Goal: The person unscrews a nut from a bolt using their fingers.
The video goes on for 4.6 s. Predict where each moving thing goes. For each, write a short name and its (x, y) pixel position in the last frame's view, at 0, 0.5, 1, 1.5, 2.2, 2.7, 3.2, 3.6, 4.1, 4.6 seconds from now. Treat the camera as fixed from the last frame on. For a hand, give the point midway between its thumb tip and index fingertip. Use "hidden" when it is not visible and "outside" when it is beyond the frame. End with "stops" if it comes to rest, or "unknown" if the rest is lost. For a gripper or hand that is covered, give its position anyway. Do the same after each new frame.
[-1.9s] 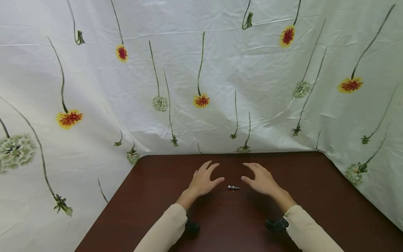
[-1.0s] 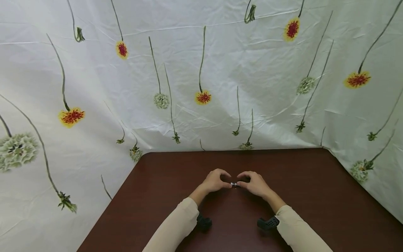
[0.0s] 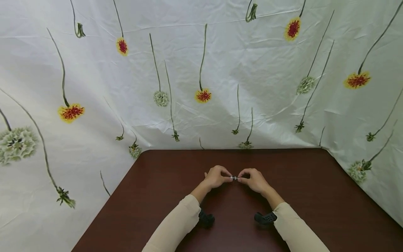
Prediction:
silver metal bolt: (235, 179) (233, 169) (234, 157) stops
small silver nut: (236, 179) (234, 169) (235, 157) stops
left hand: (224, 178) (223, 168) (224, 156) stops
right hand: (230, 178) (228, 169) (229, 157) (228, 154) stops

